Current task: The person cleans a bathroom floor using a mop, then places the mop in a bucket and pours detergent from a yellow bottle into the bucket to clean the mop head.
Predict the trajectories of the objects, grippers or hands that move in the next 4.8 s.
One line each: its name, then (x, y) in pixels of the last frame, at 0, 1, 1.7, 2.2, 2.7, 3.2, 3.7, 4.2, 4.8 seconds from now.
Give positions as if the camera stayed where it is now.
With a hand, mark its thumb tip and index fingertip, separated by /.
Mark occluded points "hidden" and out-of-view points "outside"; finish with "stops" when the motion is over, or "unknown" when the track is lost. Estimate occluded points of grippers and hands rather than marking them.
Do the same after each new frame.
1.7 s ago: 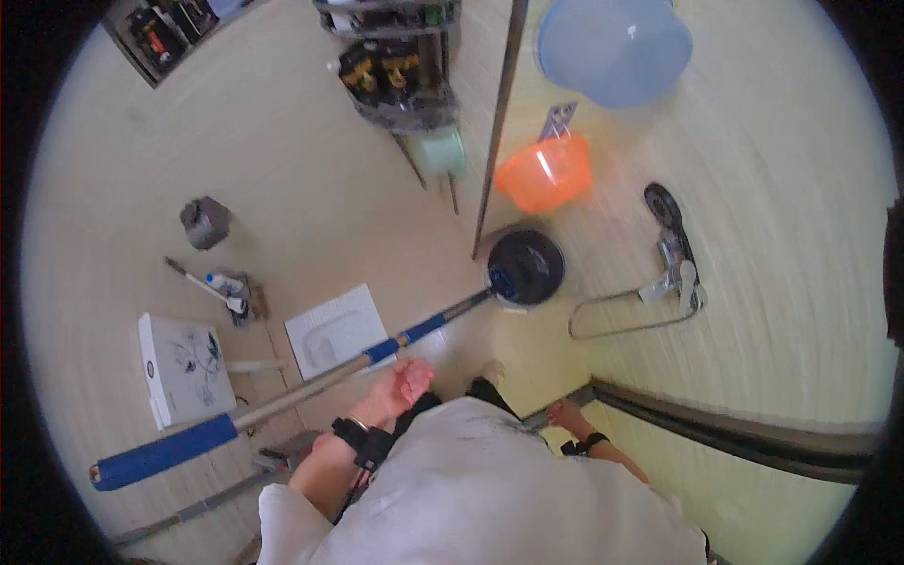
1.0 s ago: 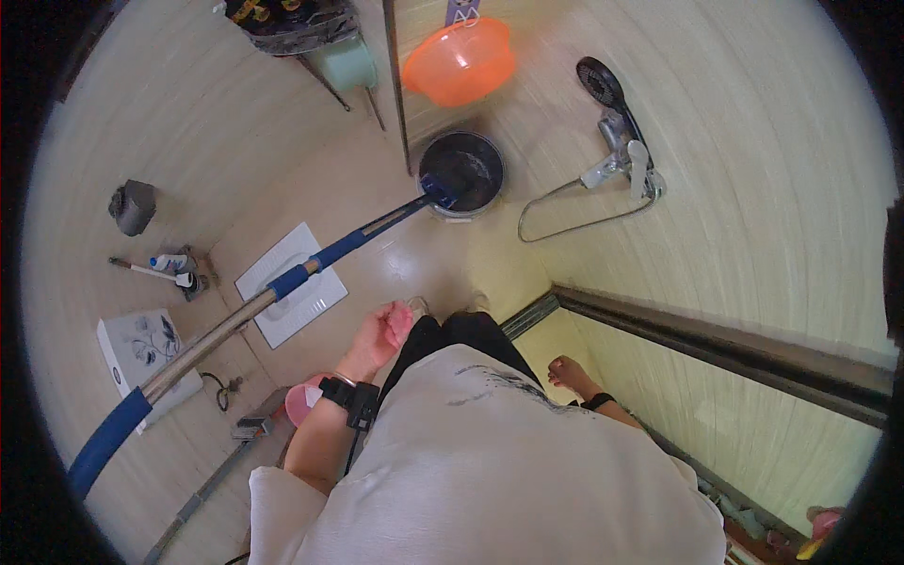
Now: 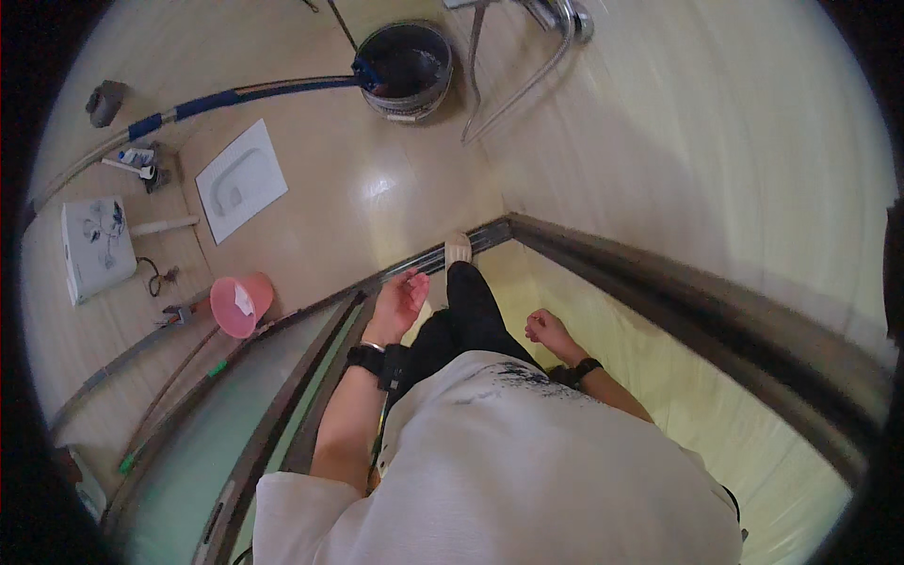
yellow detergent bottle with red pump: hidden (387, 367) (371, 373) (394, 380) (421, 335) (444, 260) (369, 156) (404, 70) (398, 48)
left hand: (406, 272)/(412, 271) (414, 370)/(414, 372) (367, 349)/(364, 343) (375, 381)/(374, 374) (428, 341)/(411, 338) (427, 251)/(436, 262) (374, 173)/(389, 180) (384, 85)/(367, 82) (398, 56)/(390, 67)
right hand: (529, 320)/(529, 321) (538, 355)/(537, 355) (493, 366)/(491, 364) (485, 375)/(483, 372) (519, 369)/(515, 366) (482, 294)/(480, 288) (390, 177)/(399, 172) (389, 111)/(382, 114) (359, 90)/(369, 89)

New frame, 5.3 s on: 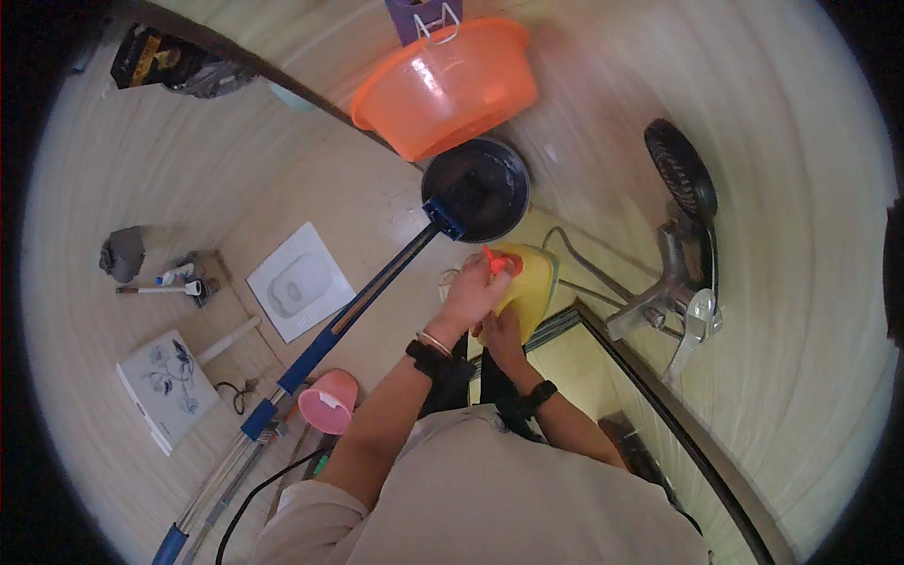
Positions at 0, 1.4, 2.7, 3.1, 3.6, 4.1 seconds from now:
yellow detergent bottle with red pump: (523, 288) (510, 263) (502, 245) (505, 249) (485, 259) (475, 253)
left hand: (506, 268)/(498, 261) (467, 223)/(483, 227) (513, 248)/(514, 259) (513, 250)/(526, 256) (496, 252)/(511, 273) (488, 243)/(502, 271)
right hand: (480, 313)/(479, 316) (480, 279)/(485, 277) (515, 275)/(513, 260) (523, 266)/(525, 264) (498, 218)/(505, 219) (481, 208)/(494, 212)

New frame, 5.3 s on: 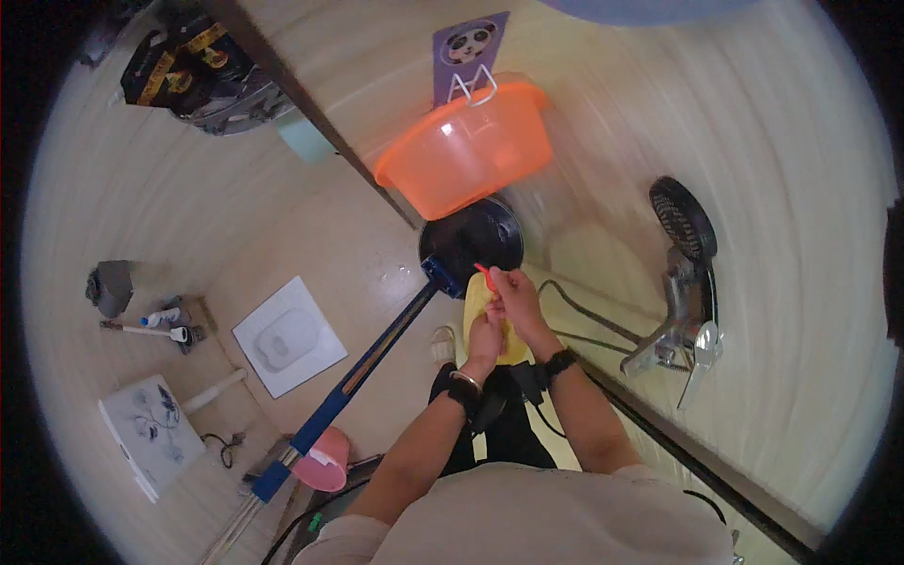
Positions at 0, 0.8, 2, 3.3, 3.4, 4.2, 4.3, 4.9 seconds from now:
yellow detergent bottle with red pump: (484, 308) (507, 331) (558, 410) (543, 386) (544, 385) (518, 327) (516, 326) (450, 327)
left hand: (492, 304)/(503, 323) (501, 340)/(513, 343) (504, 394)/(505, 397) (521, 396)/(533, 386) (522, 397)/(538, 385) (461, 384)/(463, 370) (454, 382)/(456, 368) (437, 383)/(437, 372)
right hand: (494, 272)/(498, 284) (515, 349)/(520, 351) (548, 421)/(557, 414) (534, 408)/(543, 393) (535, 408)/(543, 393) (517, 345)/(525, 336) (515, 345)/(522, 336) (457, 345)/(459, 329)

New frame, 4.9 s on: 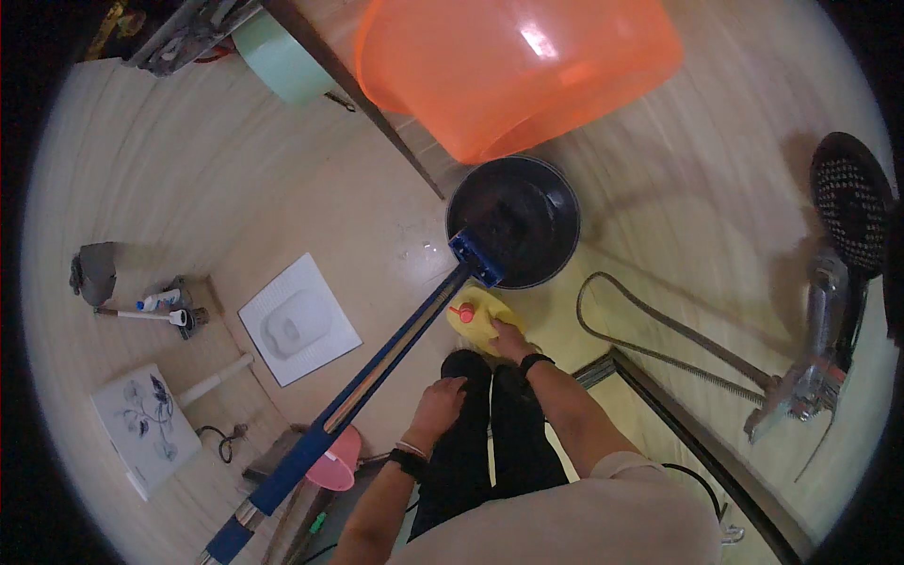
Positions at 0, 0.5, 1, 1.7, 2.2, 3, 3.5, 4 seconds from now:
yellow detergent bottle with red pump: (482, 319) (569, 366) (640, 428) (680, 514) (656, 526) (492, 501) (532, 509) (515, 501)
left hand: (464, 395)/(464, 381) (491, 410)/(491, 395) (600, 454)/(600, 440) (624, 475)/(611, 475) (582, 485)/(577, 486) (451, 490)/(440, 488) (483, 492)/(477, 489) (459, 487)/(456, 479)
right hand: (490, 342)/(493, 321) (560, 385)/(566, 364) (612, 430)/(618, 411) (614, 484)/(618, 476) (615, 515)/(613, 511) (567, 534)/(567, 531) (569, 532)/(569, 529) (573, 529)/(572, 526)

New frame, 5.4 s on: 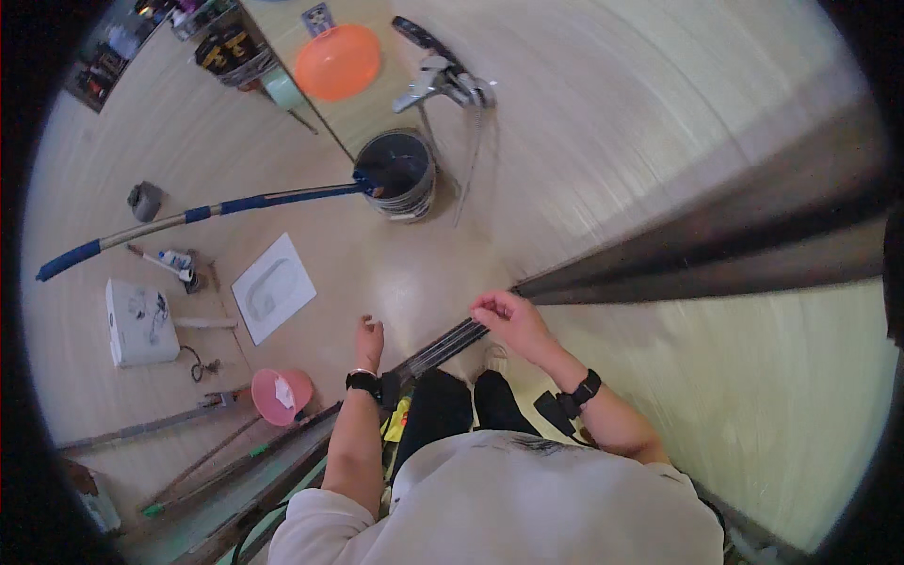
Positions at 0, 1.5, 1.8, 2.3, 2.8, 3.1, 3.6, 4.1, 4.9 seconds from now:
mop with blue and steel handle: (196, 215) (165, 154) (170, 153) (217, 174) (227, 174) (215, 184) (223, 182) (221, 156) (202, 181)
left hand: (379, 326)/(370, 319) (130, 210)/(140, 195) (117, 191)/(132, 190) (117, 171)/(130, 179) (119, 138)/(127, 139) (116, 139)/(118, 141) (135, 165)/(137, 168) (130, 152)/(135, 159) (151, 144)/(156, 147)
right hand: (478, 315)/(474, 310) (128, 46)/(123, 67) (222, 180)/(221, 192) (284, 176)/(287, 178) (340, 183)/(342, 184) (364, 180)/(362, 182) (317, 185)/(317, 186) (294, 169)/(297, 170) (360, 179)/(361, 183)

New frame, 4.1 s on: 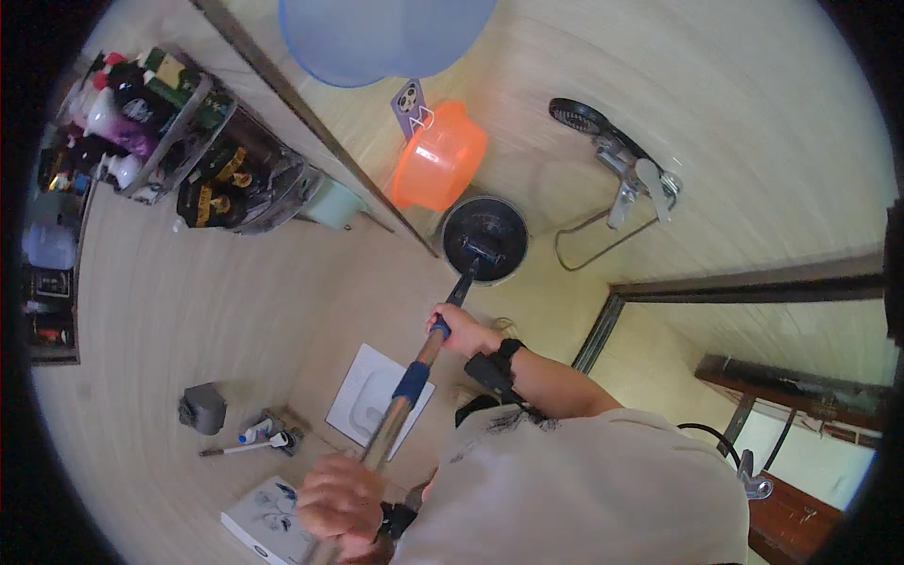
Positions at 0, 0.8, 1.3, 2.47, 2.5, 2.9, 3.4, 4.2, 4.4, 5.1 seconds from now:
mop with blue and steel handle: (412, 383) (385, 430) (402, 366) (412, 475) (413, 475) (435, 451) (453, 427) (457, 427) (428, 432) (453, 360)
left hand: (361, 538)/(357, 525) (331, 473)/(339, 467) (392, 387)/(389, 397) (475, 283)/(467, 289) (473, 283)/(465, 290) (479, 289)/(473, 297) (480, 323)/(489, 333) (479, 292)/(487, 304) (483, 286)/(483, 294) (487, 285)/(480, 296)
right hand: (432, 314)/(434, 312) (456, 271)/(459, 275) (433, 298)/(435, 296) (464, 270)/(466, 272) (463, 270)/(465, 272) (463, 299)/(462, 290) (472, 335)/(466, 313) (484, 334)/(473, 347) (496, 385)/(496, 370) (446, 419)/(453, 400)

